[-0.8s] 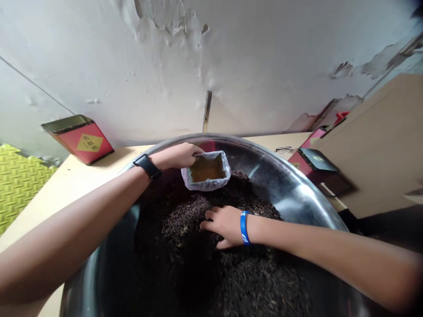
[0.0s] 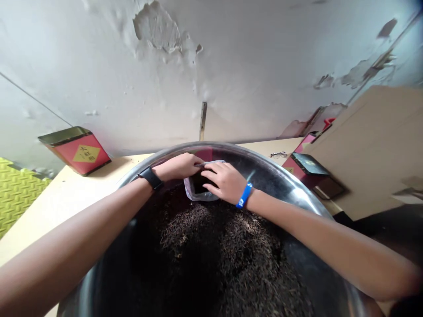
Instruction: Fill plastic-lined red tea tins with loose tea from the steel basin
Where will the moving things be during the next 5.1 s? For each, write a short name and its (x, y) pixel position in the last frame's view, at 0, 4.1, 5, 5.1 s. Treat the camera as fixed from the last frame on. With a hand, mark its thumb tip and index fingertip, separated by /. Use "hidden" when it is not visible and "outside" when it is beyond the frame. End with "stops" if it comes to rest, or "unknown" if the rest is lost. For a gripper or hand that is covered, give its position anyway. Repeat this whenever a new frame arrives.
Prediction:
right hand: (204, 185)/(202, 177) (197, 217)/(195, 243) (199, 167)/(204, 172) (204, 167)/(201, 167)

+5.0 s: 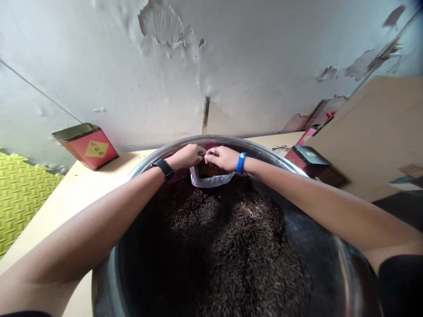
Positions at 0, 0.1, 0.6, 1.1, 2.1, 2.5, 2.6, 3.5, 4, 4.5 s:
plastic-lined red tea tin: (211, 174) (210, 173) (215, 172) (215, 173) (215, 183) (212, 181) (212, 180) (217, 180) (216, 183) (216, 183)
left hand: (202, 159)/(207, 161) (202, 158)/(207, 159) (207, 160)/(212, 159) (208, 162)/(212, 160) (213, 165)/(215, 167) (214, 165)/(219, 162) (213, 164)/(220, 163) (215, 173)/(225, 165) (222, 175)/(223, 167) (224, 176)/(223, 167)
right hand: (206, 158)/(210, 163) (210, 159)/(207, 159) (231, 277)/(201, 243) (219, 249)/(205, 233) (219, 175)/(213, 163) (215, 180)/(210, 168) (214, 179)/(211, 167) (217, 179)/(212, 167) stops

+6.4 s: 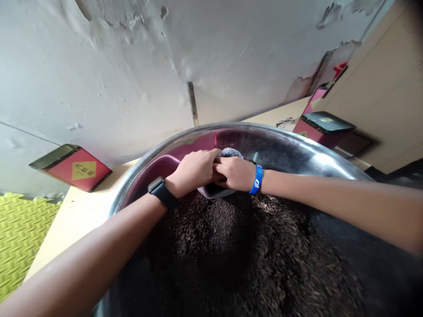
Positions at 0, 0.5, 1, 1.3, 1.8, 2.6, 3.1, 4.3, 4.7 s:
plastic-lined red tea tin: (215, 188) (213, 184) (212, 167) (214, 164) (213, 166) (211, 178) (216, 170) stops
left hand: (220, 172)/(218, 162) (213, 166)/(220, 160) (206, 156)/(209, 154) (206, 155)/(207, 154) (209, 158)/(210, 156) (209, 159)/(213, 159) (207, 159)/(212, 156) stops
right hand: (215, 182)/(210, 171) (213, 176)/(211, 169) (208, 209)/(221, 203) (216, 238)/(227, 222) (209, 204)/(221, 200) (211, 171)/(211, 168) (223, 244)/(202, 215) outside/(209, 285) (198, 278)/(196, 251)

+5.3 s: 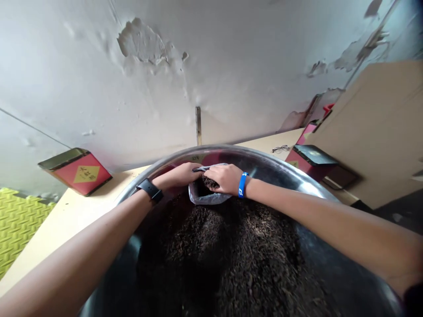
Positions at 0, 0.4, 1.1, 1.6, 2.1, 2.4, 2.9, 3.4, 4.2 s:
left hand: (204, 173)/(207, 173) (206, 179)/(213, 168) (209, 184)/(213, 173) (207, 182)/(214, 173) (200, 177)/(210, 174) stops
right hand: (207, 187)/(206, 178) (206, 188)/(207, 179) (208, 189)/(208, 180) (207, 191)/(206, 178) (201, 195)/(208, 191) (196, 215)/(188, 217) outside/(167, 302) outside (210, 192)/(207, 185)

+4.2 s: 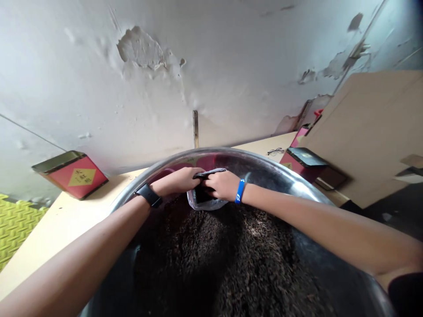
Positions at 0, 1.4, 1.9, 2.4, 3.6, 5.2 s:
right hand: (207, 192)/(204, 186) outside (203, 188)/(205, 184) (197, 266)/(182, 237) (192, 207)/(190, 195) (208, 261)/(194, 233)

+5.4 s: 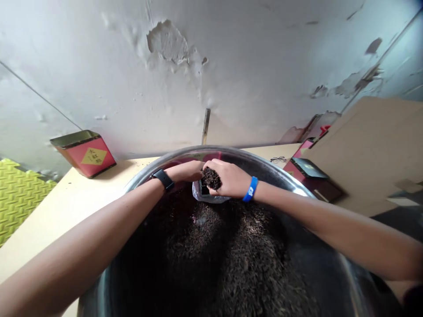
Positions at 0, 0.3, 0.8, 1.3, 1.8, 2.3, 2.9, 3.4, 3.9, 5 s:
plastic-lined red tea tin: (208, 190) (209, 187) (215, 184) (216, 183) (217, 184) (219, 185) (221, 192) (219, 192) (221, 196) (219, 189)
left hand: (206, 174)/(210, 175) (206, 171)/(210, 174) (207, 171)/(212, 175) (208, 172)/(212, 175) (209, 172)/(214, 172) (256, 255)/(266, 231) (251, 227)/(255, 222) (256, 227)/(254, 223) (261, 298)/(269, 291) (232, 197)/(232, 192)
right hand: (209, 192)/(203, 176) (212, 186)/(210, 181) (224, 250)/(215, 245) (220, 281)/(217, 263) (222, 181)/(218, 166) (231, 172)/(224, 167) (233, 176)/(222, 175) (232, 177)/(222, 175) (231, 178)/(222, 177) (236, 175)/(226, 174)

